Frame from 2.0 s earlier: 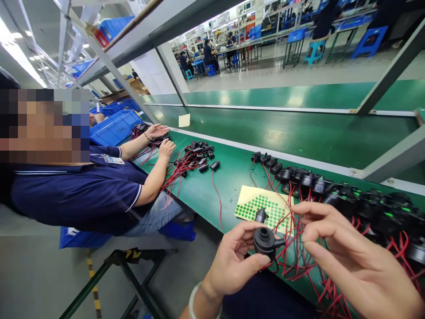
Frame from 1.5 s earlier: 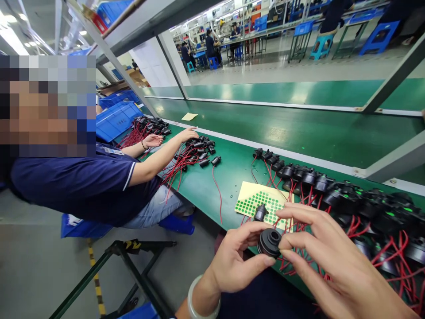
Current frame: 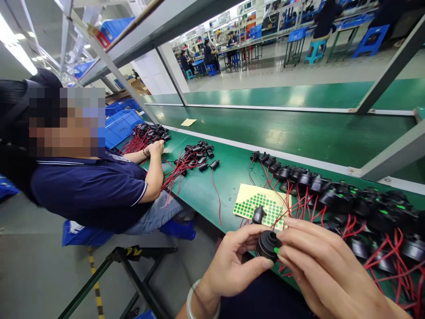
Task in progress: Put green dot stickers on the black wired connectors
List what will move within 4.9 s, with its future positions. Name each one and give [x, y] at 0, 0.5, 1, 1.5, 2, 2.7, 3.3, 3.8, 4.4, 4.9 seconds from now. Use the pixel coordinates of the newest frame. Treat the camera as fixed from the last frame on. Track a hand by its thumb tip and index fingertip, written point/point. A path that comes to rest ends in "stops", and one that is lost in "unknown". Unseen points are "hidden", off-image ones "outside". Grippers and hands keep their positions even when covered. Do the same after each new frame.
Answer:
black wired connector: [268, 245] [267, 250] [266, 248] [265, 251] [258, 244] [261, 248] [258, 247] [263, 243] [269, 248] [270, 256]
green dot sticker: [276, 251] [273, 251] [271, 251] [272, 256] [261, 244] [266, 250] [264, 239] [263, 231] [269, 237] [270, 248]
left hand: [277, 270]/[276, 232] [276, 272]/[275, 235] [274, 271]/[274, 234] [274, 275]/[273, 236] [266, 264]/[264, 232] [267, 272]/[266, 237] [270, 270]/[268, 236] [260, 251]/[260, 222] [265, 258]/[262, 235] [267, 271]/[267, 247]
right hand: [296, 261]/[280, 254] [297, 258]/[280, 254] [285, 259]/[274, 255] [276, 254]/[278, 263] [290, 248]/[279, 246] [299, 261]/[284, 258] [283, 255]/[268, 256] [274, 266]/[271, 233] [273, 274]/[276, 241] [274, 282]/[274, 251]

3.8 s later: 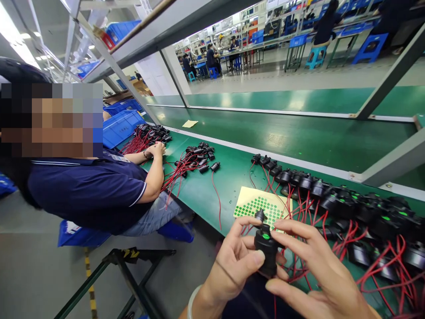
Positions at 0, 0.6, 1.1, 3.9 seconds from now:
black wired connector: [266, 248] [272, 254] [272, 263] hidden
green dot sticker: [266, 236] [272, 242] [273, 254] hidden
left hand: [263, 257]/[262, 227] [268, 265]/[265, 240] [270, 277]/[270, 253] [242, 211]/[243, 205]
right hand: [277, 273]/[274, 239] [276, 281]/[279, 246] [277, 289]/[277, 257] unknown

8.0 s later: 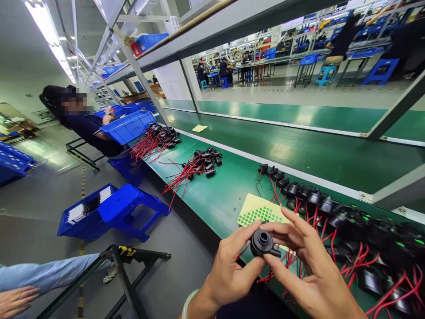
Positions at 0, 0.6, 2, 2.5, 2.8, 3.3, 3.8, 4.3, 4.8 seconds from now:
black wired connector: [263, 244] [265, 243] [267, 246] [266, 248] [269, 250] [268, 253] [263, 256] [261, 256] [267, 258]
green dot sticker: hidden hidden hidden [271, 253] [274, 256] [270, 257] [270, 260] [269, 263] [269, 266]
left hand: [263, 257]/[262, 223] [266, 255]/[270, 229] [269, 259]/[272, 230] [275, 265]/[273, 235] [277, 266]/[276, 234] [267, 275]/[267, 248] [263, 277]/[275, 263] [261, 279]/[275, 265] [262, 273]/[265, 258]
right hand: [271, 252]/[281, 211] [284, 256]/[279, 262] [291, 259]/[276, 253] [290, 263]/[272, 256] [292, 270]/[281, 261] [283, 268]/[278, 258] [283, 273]/[267, 266] [279, 276]/[266, 266] [271, 265]/[273, 249]

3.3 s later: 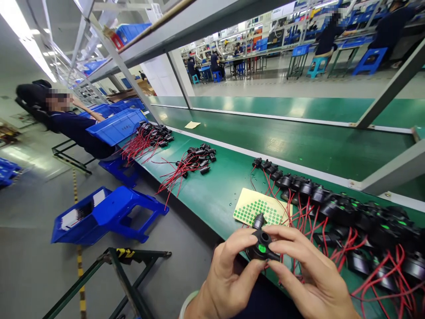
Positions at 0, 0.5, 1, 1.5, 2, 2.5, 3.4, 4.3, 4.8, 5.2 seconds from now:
black wired connector: [260, 245] [255, 248] [253, 249] [259, 250] [255, 245] [265, 233] [366, 210] hidden hidden hidden
green dot sticker: [262, 249] [262, 252] [261, 255] [261, 257] [259, 249] [261, 224] hidden hidden hidden hidden
left hand: [260, 266]/[258, 241] [256, 269]/[266, 254] [254, 270]/[265, 257] [256, 265]/[257, 251] [256, 262]/[250, 240] [266, 237]/[254, 229] unknown
right hand: [275, 259]/[270, 250] [275, 263]/[259, 258] [271, 266]/[258, 258] [263, 256]/[265, 242] [260, 260]/[260, 233] [270, 256]/[267, 217] [361, 213]/[364, 194] outside [327, 218]/[320, 206] [247, 209]/[246, 206]

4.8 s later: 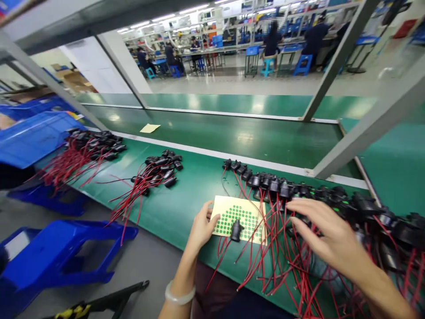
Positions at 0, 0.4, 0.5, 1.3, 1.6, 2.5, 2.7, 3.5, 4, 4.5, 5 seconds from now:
black wired connector: [170, 182] [170, 182] [170, 182] [170, 182] [170, 182] [199, 224] [196, 232] [221, 258] [232, 271] [231, 278] [231, 281]
left hand: [219, 213]/[215, 203] [219, 224]/[219, 214] [220, 224]/[221, 216] [221, 221]/[222, 218] [182, 196]/[181, 190] [194, 229]/[192, 214] [195, 244]/[187, 221] [222, 281]/[222, 239] [239, 299]/[233, 248] [239, 303]/[234, 253] [238, 310]/[233, 259]
right hand: [298, 220]/[290, 210] [223, 221]/[221, 218] [222, 222]/[221, 218] [224, 220]/[224, 218] [239, 206]/[237, 208] [249, 232]/[246, 231] [258, 242]/[255, 242] [267, 271]/[261, 268] [254, 287]/[234, 291] [255, 300]/[233, 294] [254, 304]/[235, 310]

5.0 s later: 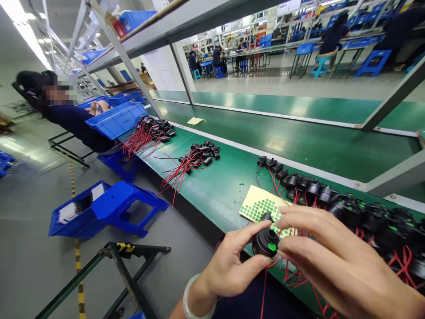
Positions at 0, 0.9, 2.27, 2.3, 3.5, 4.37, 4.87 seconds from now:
black wired connector: [266, 243] [266, 248] [274, 253] [274, 253] [267, 242] [343, 216] [368, 211]
green dot sticker: [272, 246] [266, 241] [279, 253] [278, 253] [270, 244] [335, 207] hidden
left hand: [271, 263]/[273, 223] [267, 271]/[262, 233] [273, 278]/[271, 250] [273, 278]/[272, 251] [267, 263]/[272, 244] [267, 228]/[265, 214] [249, 205]/[247, 201]
right hand: [293, 252]/[277, 249] [282, 264]/[269, 247] [275, 256]/[266, 233] [275, 255]/[265, 233] [276, 266]/[270, 244] [334, 228]/[339, 195] [355, 215]/[362, 193]

